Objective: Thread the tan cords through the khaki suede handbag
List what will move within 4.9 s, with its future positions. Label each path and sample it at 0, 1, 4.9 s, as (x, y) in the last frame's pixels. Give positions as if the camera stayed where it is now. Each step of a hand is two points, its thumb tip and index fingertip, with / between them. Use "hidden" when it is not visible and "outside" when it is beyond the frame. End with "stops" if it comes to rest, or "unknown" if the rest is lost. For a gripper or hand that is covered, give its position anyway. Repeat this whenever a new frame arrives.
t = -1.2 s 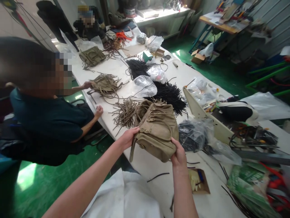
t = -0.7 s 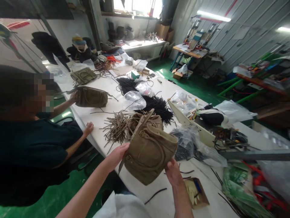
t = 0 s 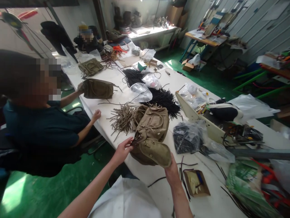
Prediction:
khaki suede handbag: (151, 151) (145, 158) (157, 174)
left hand: (133, 146)/(134, 139) (130, 146)/(132, 149) (156, 205)/(154, 201)
right hand: (159, 161)/(165, 148) (162, 162)/(161, 154) unknown

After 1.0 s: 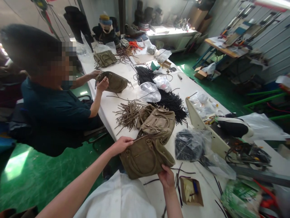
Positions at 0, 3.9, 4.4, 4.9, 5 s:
khaki suede handbag: (146, 157) (159, 175) (159, 170) (167, 160) (167, 159)
left hand: (134, 143)/(135, 146) (156, 204)/(154, 200) (155, 189)/(158, 184) (148, 164)/(158, 165) (148, 163)/(158, 164)

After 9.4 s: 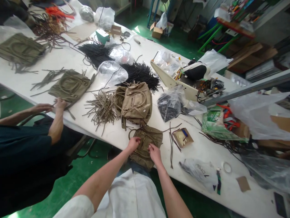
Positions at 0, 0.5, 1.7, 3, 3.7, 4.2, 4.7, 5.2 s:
tan cord: (146, 149) (148, 145) (144, 142) (143, 143) (143, 143) (143, 142) (141, 150) (142, 150)
left hand: (142, 140)/(141, 140) (144, 142)/(144, 141) (145, 140)/(143, 142) (145, 139)/(143, 142) (142, 140)/(144, 140) (142, 142)/(143, 143) (140, 148)/(140, 148) (143, 150)/(140, 152)

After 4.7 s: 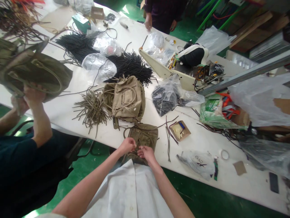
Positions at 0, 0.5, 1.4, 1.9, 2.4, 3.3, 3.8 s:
right hand: (140, 147)/(139, 150) (138, 145)/(137, 145) (135, 152)/(133, 152) (135, 152)/(134, 154) (134, 155)/(134, 159) (137, 154)/(135, 153) (135, 146)/(132, 147)

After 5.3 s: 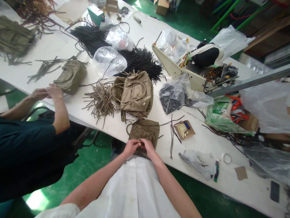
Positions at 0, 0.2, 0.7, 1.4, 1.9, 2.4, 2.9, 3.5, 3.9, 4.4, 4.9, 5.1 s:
left hand: (141, 144)/(142, 145) (142, 144)/(142, 145) (137, 141)/(137, 139) (138, 141)/(140, 146) (140, 143)/(139, 145) (139, 142)/(139, 143) (140, 139)/(140, 142) (138, 141)/(137, 144) (138, 142)/(137, 146) stops

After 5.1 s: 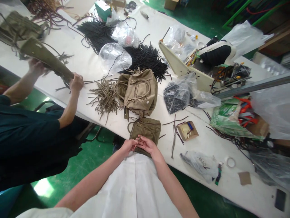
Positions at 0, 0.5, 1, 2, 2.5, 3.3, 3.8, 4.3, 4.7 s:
left hand: (139, 141)/(137, 144) (140, 145)/(137, 147) (141, 144)/(139, 147) (139, 141)/(140, 145) (143, 138)/(142, 140) (140, 136)/(138, 139) unknown

